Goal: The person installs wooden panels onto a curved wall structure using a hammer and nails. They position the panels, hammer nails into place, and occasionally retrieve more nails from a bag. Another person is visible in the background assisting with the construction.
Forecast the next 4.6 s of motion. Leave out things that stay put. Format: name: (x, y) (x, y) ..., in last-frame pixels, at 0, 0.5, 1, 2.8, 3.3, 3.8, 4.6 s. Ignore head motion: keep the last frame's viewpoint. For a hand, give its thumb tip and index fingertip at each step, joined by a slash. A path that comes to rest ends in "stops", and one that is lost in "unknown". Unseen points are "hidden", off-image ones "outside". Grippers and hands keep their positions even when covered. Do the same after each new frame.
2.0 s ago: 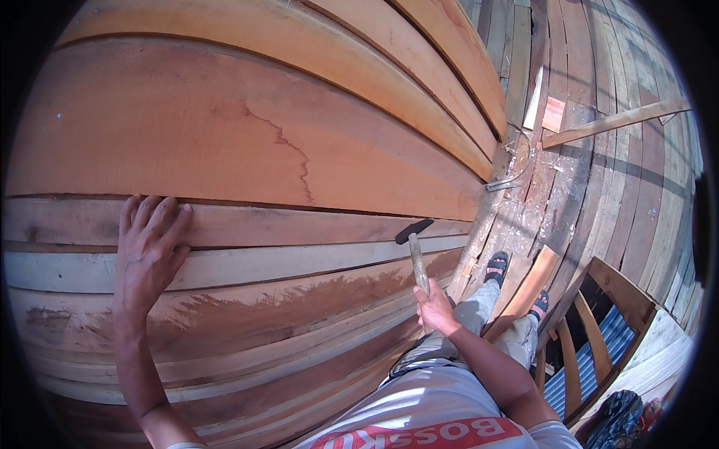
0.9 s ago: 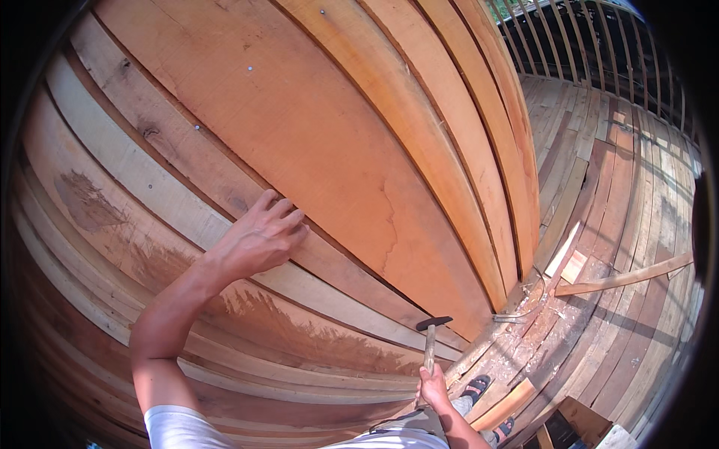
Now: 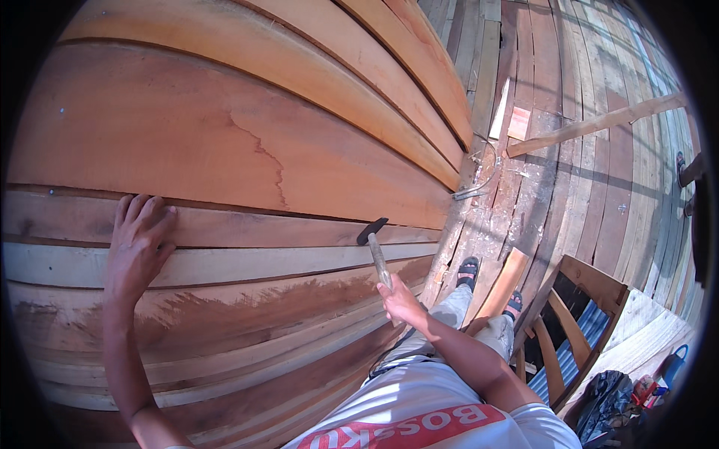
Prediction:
hammer with wooden handle: (380, 260) (377, 260) (376, 259) (639, 338) (632, 348) stops
narrow pinkish-brown wooden plank: (163, 223) (143, 221) (134, 217) hidden hidden hidden (129, 219)
left hand: (164, 245)/(169, 213) (169, 240)/(173, 211) (174, 232)/(173, 210) unknown
right hand: (379, 284)/(385, 286) (381, 287)/(386, 286) (380, 283)/(386, 284) (623, 333)/(640, 342) (617, 392)/(618, 391) (599, 391)/(601, 392) (346, 222)/(349, 214)

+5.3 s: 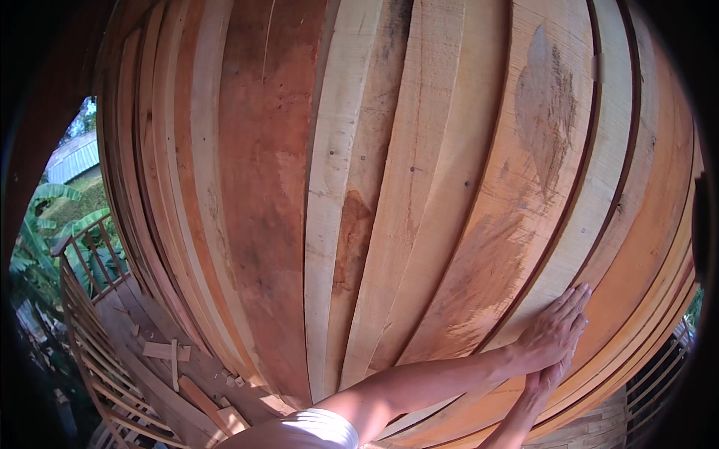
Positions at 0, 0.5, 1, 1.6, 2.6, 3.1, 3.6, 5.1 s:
hammer with wooden handle: hidden hidden hidden hidden (510, 404) (497, 399) (493, 400) (622, 318)
narrow pinkish-brown wooden plank: (590, 278) (547, 324) (525, 335) (540, 339) (577, 276) (568, 294) (591, 269) (592, 260)
steel nail: (559, 378) (570, 306) (570, 304) (570, 301) (571, 304) (572, 305) (591, 242) hidden
left hand: (579, 329)/(578, 313) (570, 308)/(579, 284) (565, 288)/(575, 263) (570, 307)/(581, 285) (573, 316)/(570, 306) (571, 303)/(575, 298) (593, 240)/(594, 233) (596, 246)/(601, 236)
right hand: (572, 335)/(574, 316) outside unknown

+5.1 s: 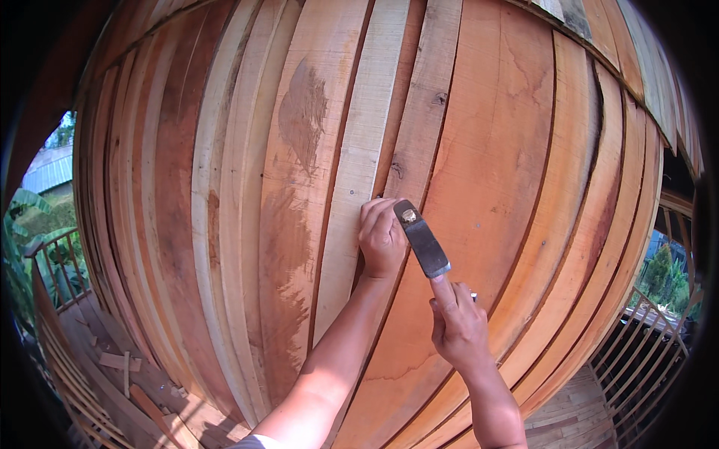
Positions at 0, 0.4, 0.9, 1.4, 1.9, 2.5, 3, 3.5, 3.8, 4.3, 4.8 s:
hammer with wooden handle: (436, 273) (445, 274) (453, 285) (434, 217) (439, 220) (442, 239) (436, 239) (444, 256) (426, 248) (469, 268) (499, 347)
left hand: (402, 212)/(399, 201) (400, 212)/(400, 201) (399, 210)/(403, 201) (397, 208)/(398, 198) (398, 272)/(394, 250) (396, 270)/(394, 250) (398, 275)/(396, 255) (403, 268)/(402, 248) (397, 270)/(394, 250) (403, 271)/(401, 251) (406, 271)/(403, 253)
right hand: (437, 303)/(432, 270) (439, 303)/(435, 274) (440, 306)/(446, 284) (441, 264)/(441, 226) (444, 266)/(448, 228) (442, 281)/(448, 247) (439, 281)/(440, 250) (442, 287)/(450, 259) (423, 290)/(427, 261) (449, 301)/(474, 278) (444, 323)/(481, 328)

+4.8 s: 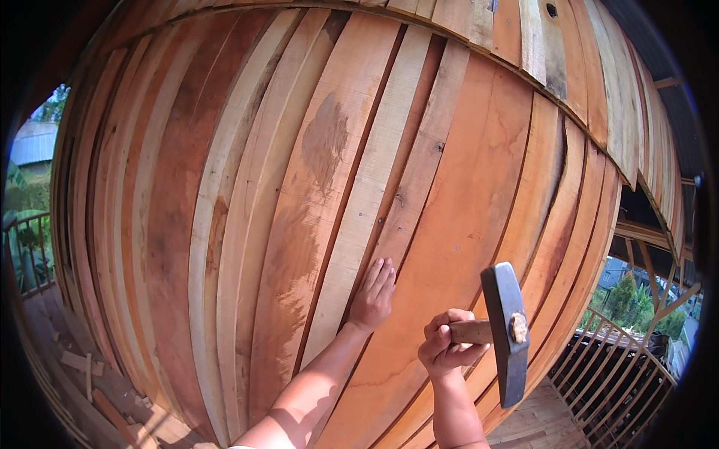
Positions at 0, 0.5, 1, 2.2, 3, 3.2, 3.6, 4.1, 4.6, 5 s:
hammer with wooden handle: (483, 332) (415, 249) (414, 254) hidden hidden outside outside outside outside outside
left hand: (393, 286)/(391, 270) (385, 282)/(386, 275) (377, 291)/(379, 288) (332, 422)/(340, 411) outside outside/(308, 447) (281, 432)/(290, 431) (309, 418)/(315, 419) (314, 413)/(319, 419) outside
right hand: (436, 320)/(471, 315) (414, 285)/(422, 262) (408, 291)/(419, 261) outside outside outside outside outside outside outside

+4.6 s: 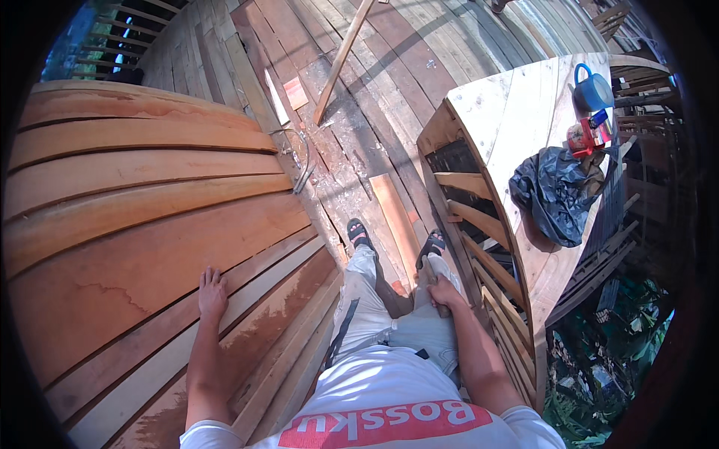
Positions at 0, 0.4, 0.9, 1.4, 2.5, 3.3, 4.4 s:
hammer with wooden handle: (430, 274) (421, 277) (434, 275) (447, 282) (418, 274) (338, 278) (288, 267)
steel nail: hidden hidden hidden hidden (260, 229) (269, 241) (274, 249)
left hand: (222, 289)/(224, 279) (359, 219)/(363, 210) (539, 179)/(540, 180) (549, 177)/(550, 173) (257, 232)/(259, 235) (265, 245)/(265, 247) (268, 256)/(268, 255)
right hand: (429, 286)/(435, 280) (416, 289)/(422, 285) (429, 287)/(433, 283) (446, 296)/(447, 289) (417, 290)/(422, 283) (345, 291)/(347, 289) (294, 282)/(299, 283)

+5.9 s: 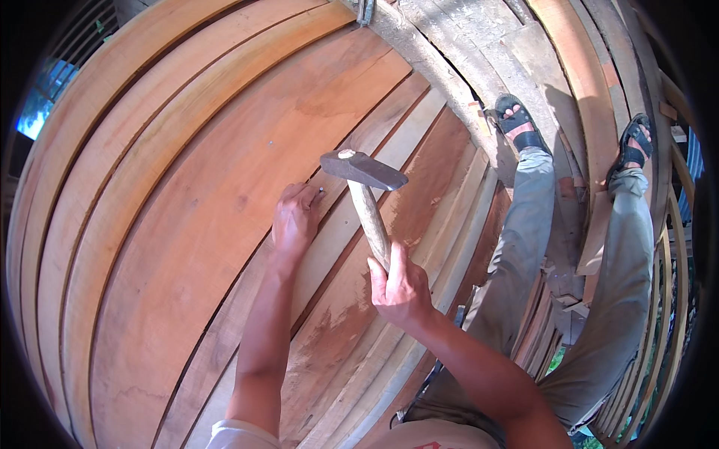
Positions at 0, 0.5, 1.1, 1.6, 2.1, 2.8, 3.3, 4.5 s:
hammer with wooden handle: (368, 213) (349, 221) (357, 207) (374, 181) (415, 161) (357, 208) (349, 220) (345, 223)
left hand: (318, 197)/(315, 196) (318, 201)/(314, 200) (318, 206)/(314, 197) (289, 280)/(285, 249) (290, 278)/(285, 248) (288, 277)/(284, 247) (289, 280)/(285, 250) (292, 282)/(284, 246)
right hand: (370, 262)/(384, 247) (365, 265)/(379, 254) (371, 246)/(385, 239) (386, 237)/(400, 224) (400, 246)/(422, 218) (373, 262)/(388, 234) (362, 261)/(373, 243) (351, 265)/(364, 257)

